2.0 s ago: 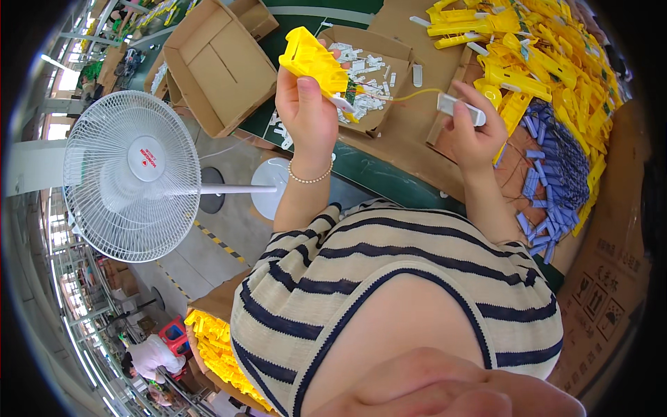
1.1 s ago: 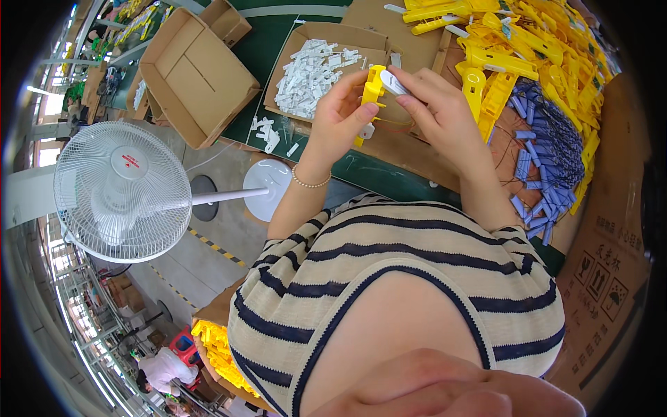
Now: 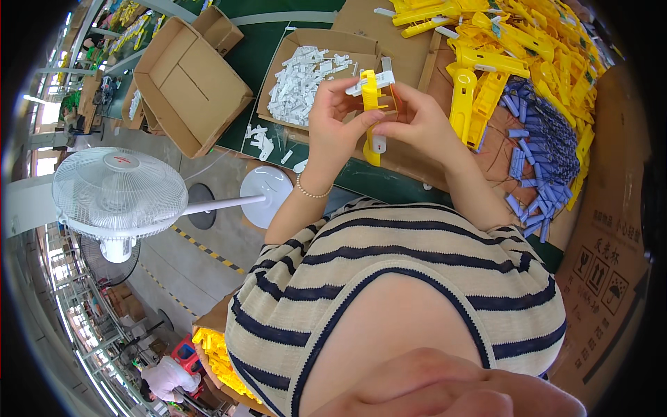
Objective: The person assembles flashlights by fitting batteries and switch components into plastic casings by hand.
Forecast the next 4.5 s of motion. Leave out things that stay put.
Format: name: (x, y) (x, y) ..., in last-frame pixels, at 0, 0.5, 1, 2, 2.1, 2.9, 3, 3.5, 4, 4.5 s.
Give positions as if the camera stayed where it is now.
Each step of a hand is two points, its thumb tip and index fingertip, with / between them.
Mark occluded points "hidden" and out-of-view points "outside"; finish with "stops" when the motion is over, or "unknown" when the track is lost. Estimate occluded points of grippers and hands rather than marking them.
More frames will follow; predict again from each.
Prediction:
yellow flashlight casing with wired white panel: (371, 115) (396, 129) (383, 126) (373, 107) (373, 108) (359, 91) (358, 91) (355, 87) (357, 88) (351, 101)
left hand: (384, 115)/(360, 83) (353, 107)/(352, 97) (376, 114)/(372, 70) (359, 104)/(377, 96) (361, 106)/(379, 98) (355, 102)/(362, 83) (355, 103)/(358, 82) (361, 106)/(355, 79) (369, 110)/(357, 78) (358, 114)/(356, 91)
right hand: (377, 124)/(372, 88) (404, 120)/(382, 70) (387, 119)/(384, 64) (381, 104)/(384, 97) (381, 104)/(384, 98) (379, 114)/(387, 100) (377, 114)/(384, 103) (379, 114)/(384, 107) (377, 121)/(380, 116) (434, 112)/(436, 104)

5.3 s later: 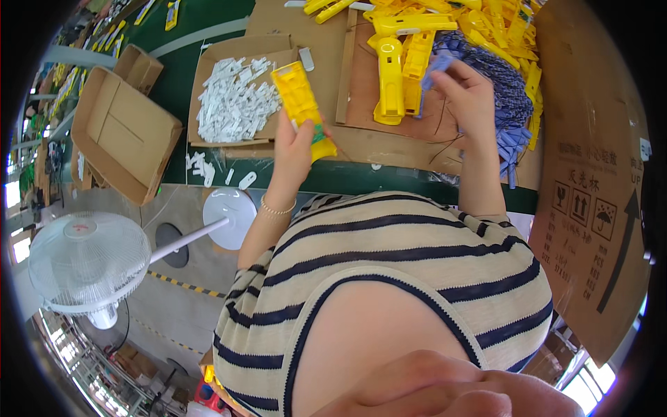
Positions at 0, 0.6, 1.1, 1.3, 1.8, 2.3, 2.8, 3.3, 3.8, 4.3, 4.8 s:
yellow flashlight casing with wired white panel: (302, 108) (308, 97) (297, 100) (310, 114) (237, 166) (223, 181) (240, 146) (262, 138) (268, 134) (280, 151) (221, 33)
blue battery: (439, 68) (320, 98) (304, 100) (312, 109) (231, 160) (218, 176) (238, 139) (261, 128) (278, 123) (288, 123) (229, 37)
small white plastic switch piece: hidden hidden hidden hidden hidden (252, 69) (289, 82) (290, 80) (280, 91) (304, 83) (256, 63)
left hand: (309, 123)/(307, 107) (336, 118)/(310, 86) (326, 118)/(303, 88) (332, 131)/(321, 99) (244, 167)/(247, 155) (231, 181)/(234, 169) (266, 143)/(264, 129) (284, 136)/(284, 122) (300, 135)/(294, 119) (259, 137)/(296, 125) (232, 43)/(240, 37)
right hand: (430, 76)/(430, 64) (327, 106)/(329, 94) (315, 103)/(317, 84) (317, 98)/(311, 78) (273, 69)/(266, 65) (267, 71)/(262, 72) (290, 91)/(280, 78) (299, 76)/(290, 61) (295, 92)/(291, 85) (302, 88)/(296, 87) (293, 107)/(297, 94)

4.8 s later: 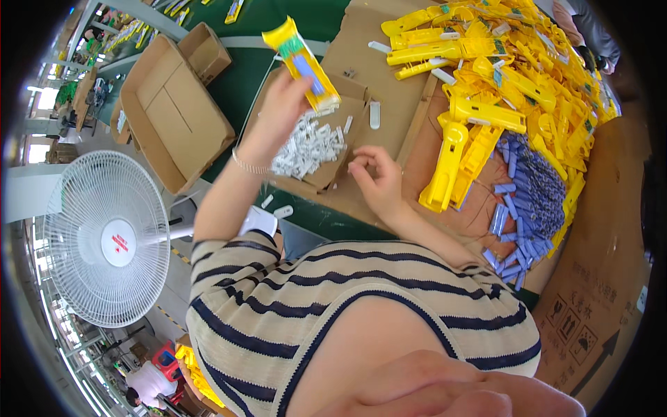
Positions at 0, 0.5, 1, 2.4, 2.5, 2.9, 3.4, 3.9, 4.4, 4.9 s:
yellow flashlight casing with wired white panel: (300, 67) (291, 6) outside hidden hidden hidden hidden hidden hidden hidden
yellow flashlight casing with wired white panel: (438, 50) (438, 50) (478, 51) (432, 18) (413, 56) (269, 112) (273, 139) (243, 135) (337, 164) (340, 180)
blue battery: (307, 75) (288, 7) outside hidden hidden hidden hidden hidden hidden hidden
left hand: (308, 76)/(316, 70) (288, 3)/(276, 5) (476, 61)/(472, 43) (397, 29)/outside (359, 68)/outside (194, 116)/(266, 55) (205, 139)/(259, 81) (194, 152)/(212, 100) (314, 150)/(343, 136) (340, 187)/(353, 149)
right hand: (348, 165)/(356, 154) (343, 165)/(344, 160) (340, 163)/(343, 160) (340, 147)/(338, 144) (368, 127)/(355, 121) (361, 190)/(311, 169) (323, 178)/(351, 130) (331, 209)/(331, 158) (385, 203)/(370, 207) (396, 161)/(389, 184)

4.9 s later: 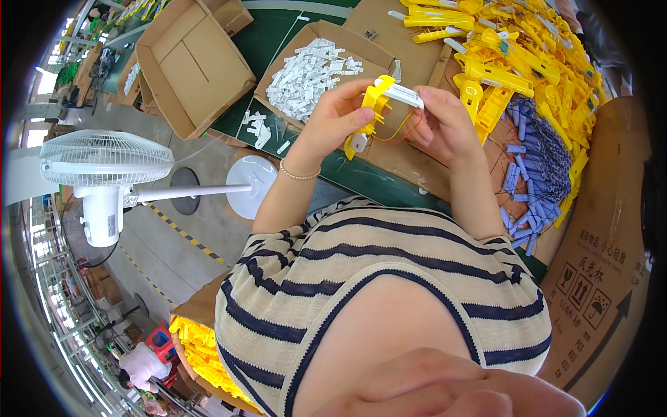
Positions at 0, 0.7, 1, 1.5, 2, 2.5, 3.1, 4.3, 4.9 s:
yellow flashlight casing with wired white panel: (369, 113) (376, 118) (387, 141) (394, 141) (394, 151) (395, 160) (388, 166) (375, 102) (371, 90)
left hand: (373, 111)/(383, 84) (387, 118)/(365, 70) (357, 102)/(351, 70) (363, 106)/(368, 93) (393, 138)/(397, 81) (386, 138)/(393, 89) (355, 105)/(354, 88) (395, 124)/(387, 81) (380, 111)/(374, 82)
right hand: (426, 91)/(419, 113) (383, 128)/(379, 78) (396, 136)/(377, 89) (407, 135)/(381, 92) (410, 136)/(377, 92) (413, 147)/(372, 100) (409, 156)/(365, 114) (397, 107)/(404, 81) (385, 129)/(392, 127)

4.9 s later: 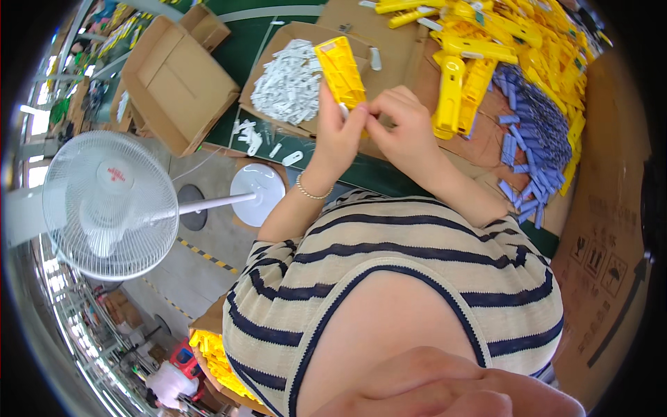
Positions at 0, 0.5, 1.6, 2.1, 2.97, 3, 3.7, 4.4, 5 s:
yellow flashlight casing with wired white panel: (344, 81) (346, 98) (369, 87) (366, 86) (358, 85) (357, 84) (331, 82) (296, 147) (283, 142)
blue battery: hidden hidden (384, 94) (383, 90) (369, 90) (368, 89) (339, 79) (294, 139) (280, 135)
left hand: (357, 100)/(346, 72) (354, 112)/(352, 85) (379, 117)/(368, 85) (379, 113)/(369, 86) (376, 114)/(353, 77) (373, 114)/(350, 78) (353, 108)/(327, 72) (301, 151)/(302, 135) (290, 147)/(286, 128)
right hand: (365, 117)/(371, 114) (503, 112)/(500, 102) (388, 93)/(387, 76) (383, 98)/(387, 69) (370, 96)/(372, 71) (369, 96)/(370, 71) (340, 88)/(344, 72) (319, 50)/(320, 45) (323, 54)/(315, 56)

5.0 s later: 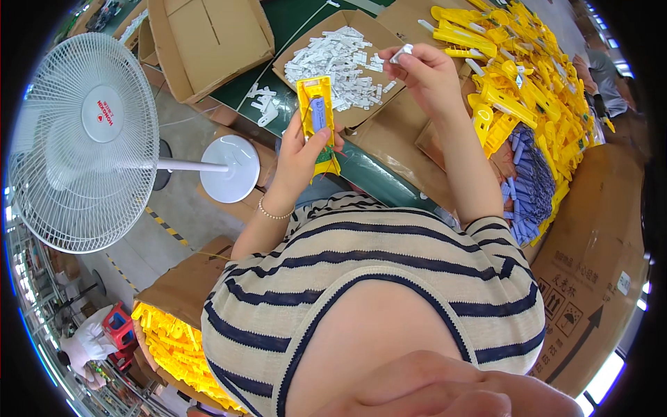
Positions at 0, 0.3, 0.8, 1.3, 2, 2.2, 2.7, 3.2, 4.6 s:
yellow flashlight casing with wired white panel: (318, 123) (356, 116) (373, 122) (377, 142) outside outside outside outside hidden
yellow flashlight casing with wired white panel: hidden hidden hidden hidden (466, 20) (466, 20) (466, 20) (468, 22) (452, 69)
blue battery: (318, 115) (357, 109) (379, 116) (388, 132) outside outside outside outside hidden
small white plastic switch piece: (401, 53) (423, 76) (400, 90) (394, 107) (390, 24) hidden hidden hidden hidden
left hand: (326, 130)/(325, 109) (363, 128)/(365, 107) (383, 134)/(380, 115) (389, 153)/(390, 137) outside/(388, 3) outside outside (440, 25)/(441, 10) (455, 52)/(466, 53)
right hand: (400, 57)/(391, 55) (428, 82)/(424, 74) (404, 100)/(405, 96) (398, 108)/(402, 108) (413, 94)/(418, 84) (408, 97)/(410, 90) (398, 97)/(398, 91) (395, 92)/(395, 88) (467, 98)/(425, 89)

